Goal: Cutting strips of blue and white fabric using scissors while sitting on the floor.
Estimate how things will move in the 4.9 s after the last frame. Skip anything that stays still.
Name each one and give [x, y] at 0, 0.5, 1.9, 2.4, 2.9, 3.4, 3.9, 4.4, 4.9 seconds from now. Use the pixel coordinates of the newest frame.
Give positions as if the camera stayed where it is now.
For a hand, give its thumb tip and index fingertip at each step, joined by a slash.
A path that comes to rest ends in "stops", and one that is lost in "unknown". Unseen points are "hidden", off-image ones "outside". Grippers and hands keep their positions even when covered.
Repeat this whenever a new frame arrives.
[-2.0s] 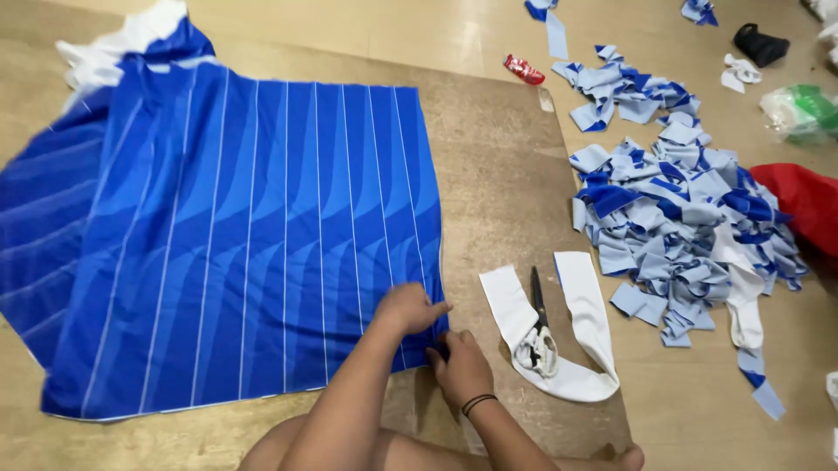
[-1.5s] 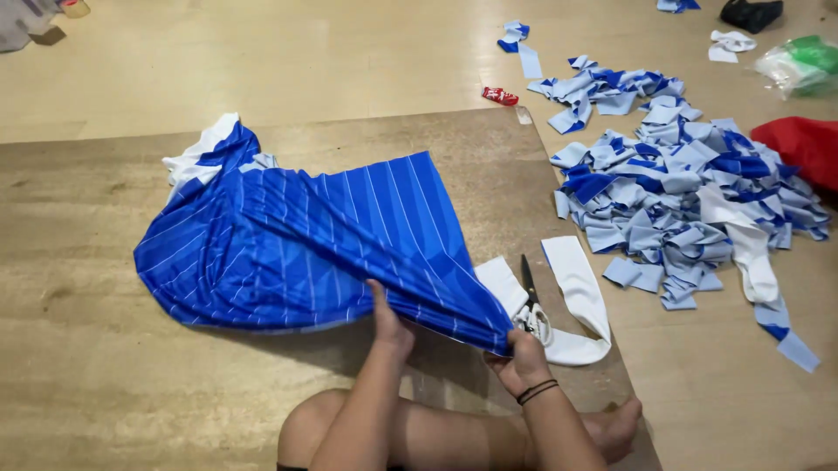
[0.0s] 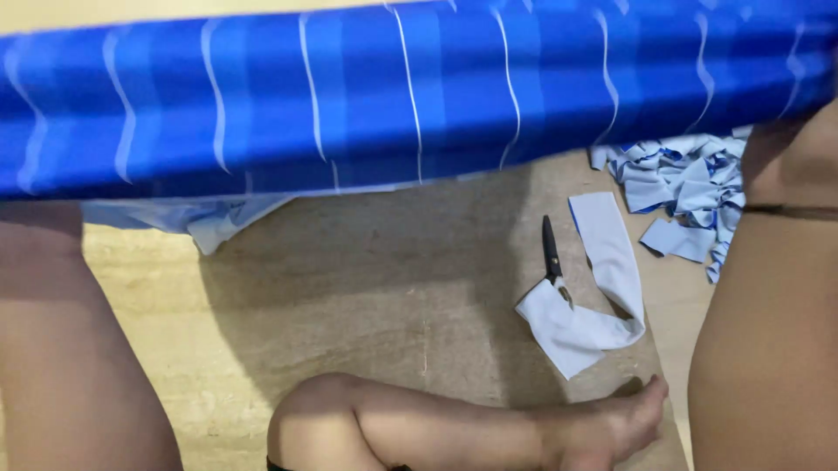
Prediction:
large blue striped jersey fabric: [406, 105] [394, 218] [356, 254] [354, 244] [347, 248] [351, 242] [348, 243] [335, 279] [354, 292]
scissors with white-wrapped handles: [554, 268] hidden [542, 355] [582, 344] [564, 364] [531, 373] [556, 405] [541, 430] [514, 423]
long white fabric strip: [613, 294] [613, 294] [592, 358] [666, 369] [655, 378] stops
left hand: [19, 88]/[67, 60] [172, 300]/[185, 290] [435, 393]/[416, 343] [433, 391]/[418, 339] [433, 394]/[421, 346] [436, 394]/[423, 347] [448, 341]/[430, 307] [449, 345]/[425, 295] [458, 352]/[426, 298]
right hand: outside/[807, 42] [608, 271]/[635, 260] [538, 374]/[543, 372] [653, 375]/[672, 365] [548, 384]/[556, 356] [551, 396]/[540, 370] [563, 449]/[573, 427] outside [512, 452]/[518, 463]

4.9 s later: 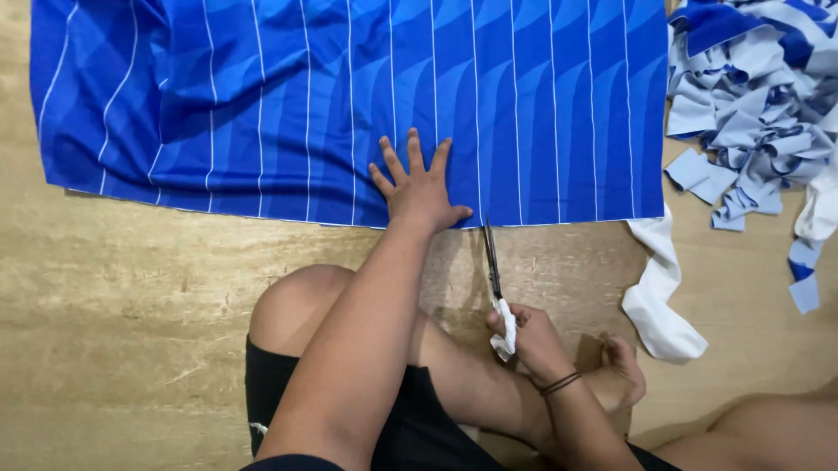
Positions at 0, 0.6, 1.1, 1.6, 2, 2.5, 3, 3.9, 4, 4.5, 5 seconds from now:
large blue striped jersey fabric: [354, 105] [366, 99] [370, 99] [371, 97] [380, 89] [381, 93] [377, 95] [371, 89] [371, 82] [370, 75] [378, 47]
scissors with white-wrapped handles: [498, 296] [488, 285] [491, 271] [488, 230] [487, 215] [487, 189] [486, 151] [486, 91] [485, 89] [484, 37] [487, 20]
left hand: [469, 219]/[448, 142] [472, 229]/[446, 138] [472, 237]/[449, 144] [471, 240]/[450, 146] [466, 234]/[451, 145] [475, 235]/[449, 143] [470, 243]/[448, 147] [472, 240]/[447, 142] [472, 238]/[446, 141] [470, 231]/[445, 136] [468, 231]/[445, 134]
right hand: [489, 320]/[488, 328] [466, 303]/[478, 322] [465, 283]/[480, 311] [463, 248]/[476, 276] [462, 228]/[477, 258] [460, 202]/[477, 229] [461, 160]/[476, 196] [457, 102]/[483, 135] [456, 95]/[480, 128] [457, 42]/[476, 80] [456, 19]/[481, 53]

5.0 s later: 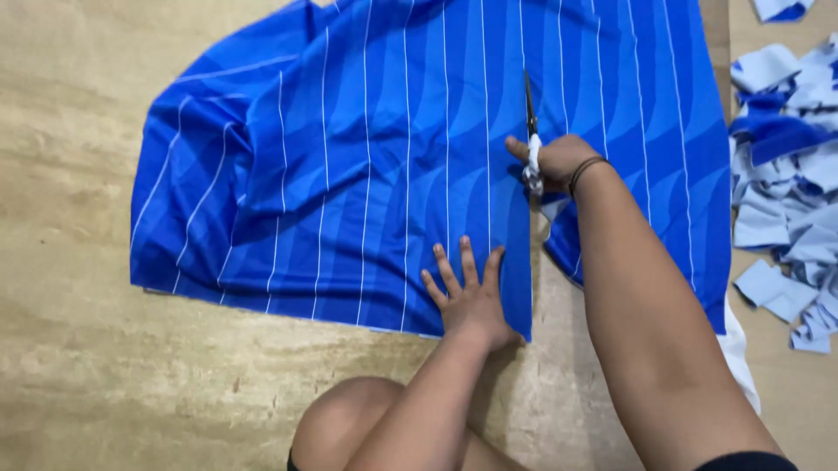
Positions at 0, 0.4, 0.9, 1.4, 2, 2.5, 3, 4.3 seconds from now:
large blue striped jersey fabric: [432, 164] [432, 151] [446, 143] [454, 167] [444, 232] [448, 240] [442, 226] [423, 235]
scissors with white-wrapped handles: [533, 133] [535, 93] [543, 91] [567, 256] [594, 373] [598, 381] [644, 364] [575, 357]
left hand: [523, 338]/[496, 239] [517, 336]/[497, 239] [519, 338]/[499, 239] [525, 349]/[505, 254] [493, 347]/[494, 309] [475, 326]/[465, 274] [467, 318]/[434, 221] [480, 311]/[448, 214]
right hand: [504, 135]/[527, 160] [510, 101]/[531, 134] [518, 99]/[537, 132] [571, 289]/[590, 270] [584, 401]/[613, 392] [585, 410]/[611, 399] [589, 381]/[651, 382] [560, 382]/[614, 369]

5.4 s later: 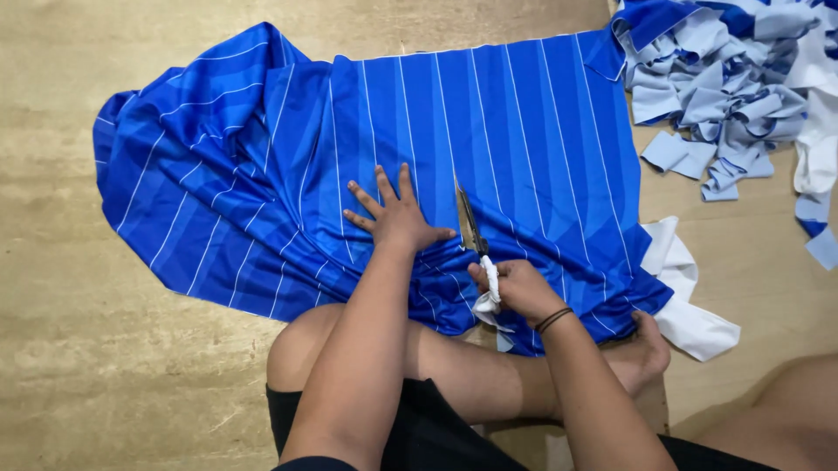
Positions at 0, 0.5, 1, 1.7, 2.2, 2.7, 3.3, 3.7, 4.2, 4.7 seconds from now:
large blue striped jersey fabric: [360, 183] [362, 180] [358, 174] [353, 181] [336, 183] [311, 178] [263, 185] [280, 190] [280, 213] [198, 223]
scissors with white-wrapped handles: [481, 251] [466, 208] [463, 204] [457, 175] [455, 150] [453, 123] [444, 99] [460, 128] [508, 257] [476, 305]
left hand: [456, 238]/[400, 166] [459, 232]/[403, 165] [445, 238]/[442, 175] [448, 234]/[437, 188] [449, 235]/[440, 181] [457, 236]/[440, 180] [457, 238]/[439, 177] [465, 233]/[444, 176] [467, 267]/[432, 186] [322, 314]/[248, 272]
right hand: [471, 269]/[479, 292] [445, 216]/[461, 249] [443, 215]/[463, 246] [434, 185]/[455, 209] [428, 158]/[453, 185] [423, 133]/[455, 163] [417, 107]/[443, 138] [433, 142]/[452, 168] [495, 281]/[499, 291] [494, 350]/[503, 340]

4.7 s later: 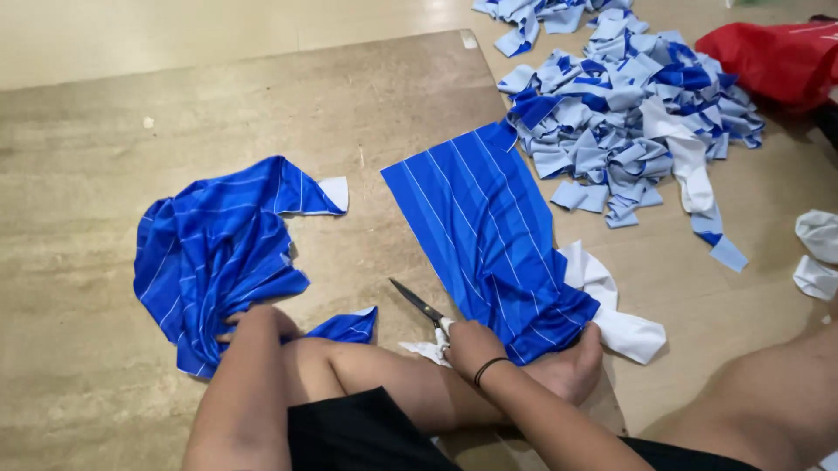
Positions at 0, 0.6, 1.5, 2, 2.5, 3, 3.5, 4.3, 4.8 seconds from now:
large blue striped jersey fabric: [220, 255] [261, 223] stops
rectangular blue striped fabric panel: [491, 235] [458, 209] [492, 231] [450, 194] [431, 63] [387, 220] [451, 200] [438, 124] [407, 161]
scissors with white-wrapped handles: [436, 318] [424, 274] stops
left hand: [309, 335]/[253, 303] [494, 296]/[469, 283] [464, 287]/[444, 257] [381, 134]/[394, 123] [327, 74]/[323, 42] [342, 254]/[337, 245] [390, 183]/[352, 117] [345, 115]/[273, 42] [370, 253]/[345, 228]
right hand: [448, 347]/[457, 340] [524, 278]/[526, 273] [588, 271]/[602, 230] [494, 142]/[485, 134] [522, 43]/[527, 32] [463, 254]/[458, 258] [548, 175]/[531, 159] [525, 112]/[555, 79] [475, 232]/[498, 220]

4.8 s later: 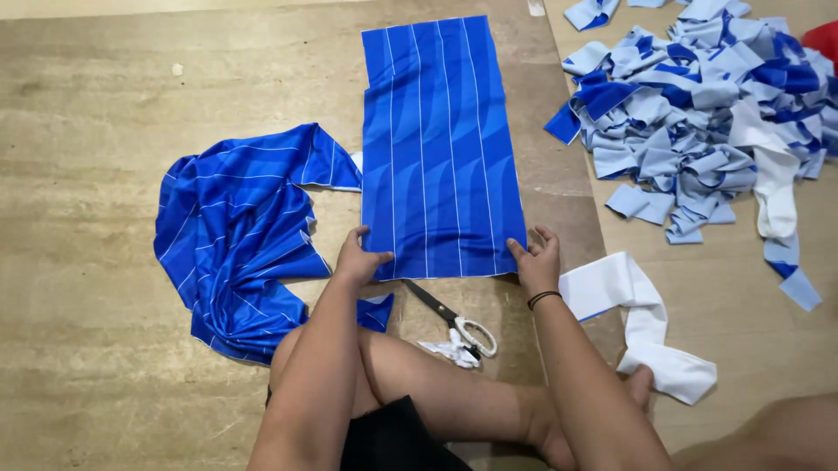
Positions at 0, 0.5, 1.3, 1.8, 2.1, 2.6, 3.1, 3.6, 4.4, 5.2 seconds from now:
rectangular blue striped fabric panel: [439, 154] [447, 154] [444, 184] [443, 188] [441, 194] [435, 200] [432, 207] [433, 207] [434, 199] [440, 191]
scissors with white-wrapped handles: [453, 321] [453, 321] [440, 299] [449, 257] [466, 267] [484, 302] [509, 307] [478, 277] [466, 258] [446, 213]
left hand: [391, 255]/[366, 225] [379, 262]/[360, 239] [477, 244]/[468, 217] [476, 258]/[472, 230] [478, 259]/[468, 227] [480, 262]/[467, 230] [480, 261]/[465, 231] [486, 275]/[466, 231] [493, 279]/[470, 229] [491, 284]/[473, 232]
right hand: [510, 241]/[537, 227] [523, 249]/[539, 231] [473, 327]/[473, 310] [497, 330]/[496, 304] [514, 341]/[514, 322] [531, 371]/[529, 366] [547, 376]/[544, 371] [508, 332]/[520, 351] [497, 319]/[512, 337] [484, 281]/[505, 303]

